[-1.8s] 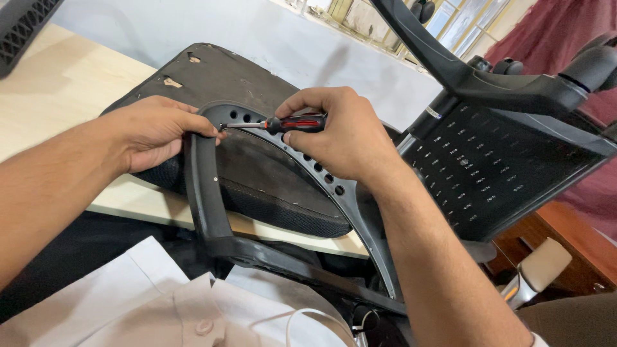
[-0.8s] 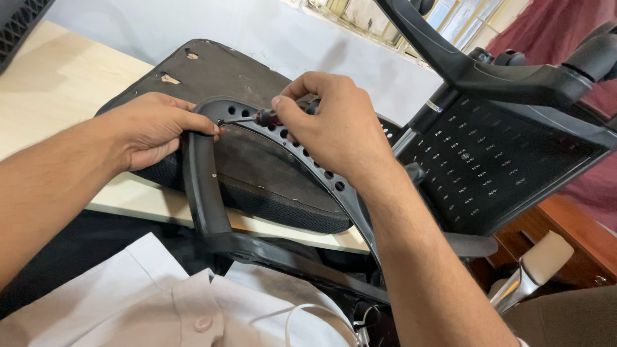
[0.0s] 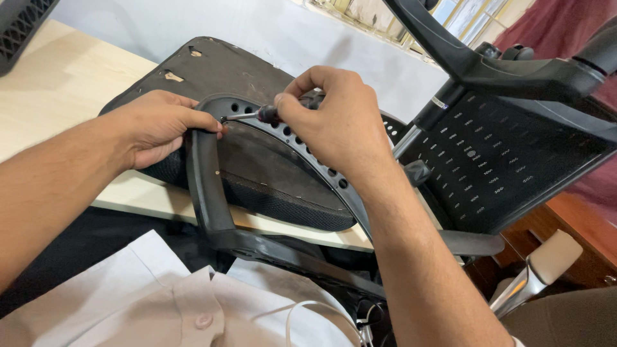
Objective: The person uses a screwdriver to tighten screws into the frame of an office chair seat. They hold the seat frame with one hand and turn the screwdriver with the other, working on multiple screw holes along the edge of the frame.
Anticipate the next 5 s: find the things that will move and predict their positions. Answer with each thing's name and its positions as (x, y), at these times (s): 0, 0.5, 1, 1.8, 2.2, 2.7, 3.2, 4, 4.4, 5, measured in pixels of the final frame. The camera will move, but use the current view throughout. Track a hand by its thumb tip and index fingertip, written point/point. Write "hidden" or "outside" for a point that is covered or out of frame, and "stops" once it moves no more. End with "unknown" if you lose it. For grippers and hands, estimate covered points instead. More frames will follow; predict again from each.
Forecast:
red and black screwdriver: (270, 113) (267, 117) (271, 118) (269, 112) (272, 109) (286, 85) (279, 78) (283, 82) stops
left hand: (218, 125)/(222, 124) (216, 124)/(219, 123) (212, 122)/(215, 122) (203, 119)/(210, 120) (200, 118)/(207, 118) (199, 116)/(205, 116) (200, 112)/(209, 110) stops
right hand: (283, 97)/(291, 99) (272, 102)/(289, 108) (292, 104)/(297, 112) (280, 101)/(289, 103) (282, 86)/(292, 103) (287, 88)/(314, 50) (288, 69)/(314, 8) (298, 72)/(310, 35) (299, 67)/(305, 26) (309, 69)/(311, 24)

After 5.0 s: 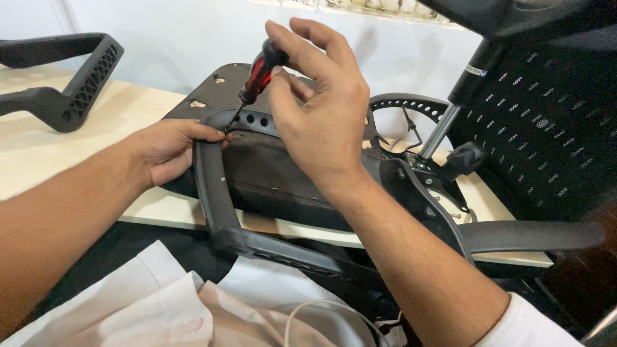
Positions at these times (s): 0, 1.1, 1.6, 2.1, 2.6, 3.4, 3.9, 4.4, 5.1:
right hand: (280, 63)/(265, 20) (270, 71)/(268, 38) (264, 72)/(264, 37) (266, 70)/(269, 34) (275, 71)/(278, 39) (268, 73)/(266, 32) (262, 66)/(259, 32) (262, 70)/(267, 31) (271, 70)/(269, 33)

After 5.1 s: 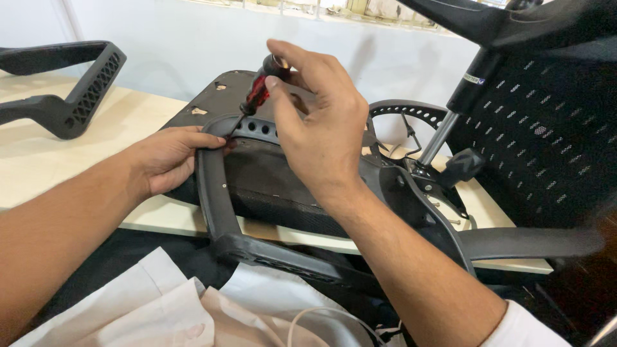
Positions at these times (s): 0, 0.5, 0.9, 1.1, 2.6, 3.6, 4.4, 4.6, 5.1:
right hand: (273, 82)/(272, 47) (278, 81)/(277, 41) (269, 79)/(271, 48) (277, 76)/(272, 38) (264, 88)/(267, 59) (264, 82)/(269, 42) (276, 86)/(284, 53) (284, 84)/(289, 46) (280, 82)/(284, 47)

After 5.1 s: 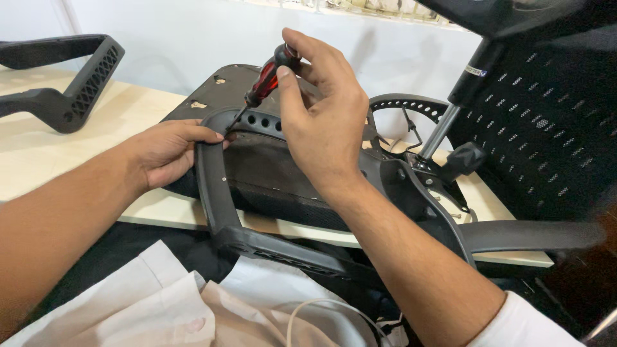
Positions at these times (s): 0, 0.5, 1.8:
red and black screwdriver: (263, 84) (254, 92) (264, 85)
right hand: (280, 70)/(283, 32) (263, 74)/(273, 36) (280, 74)/(283, 33)

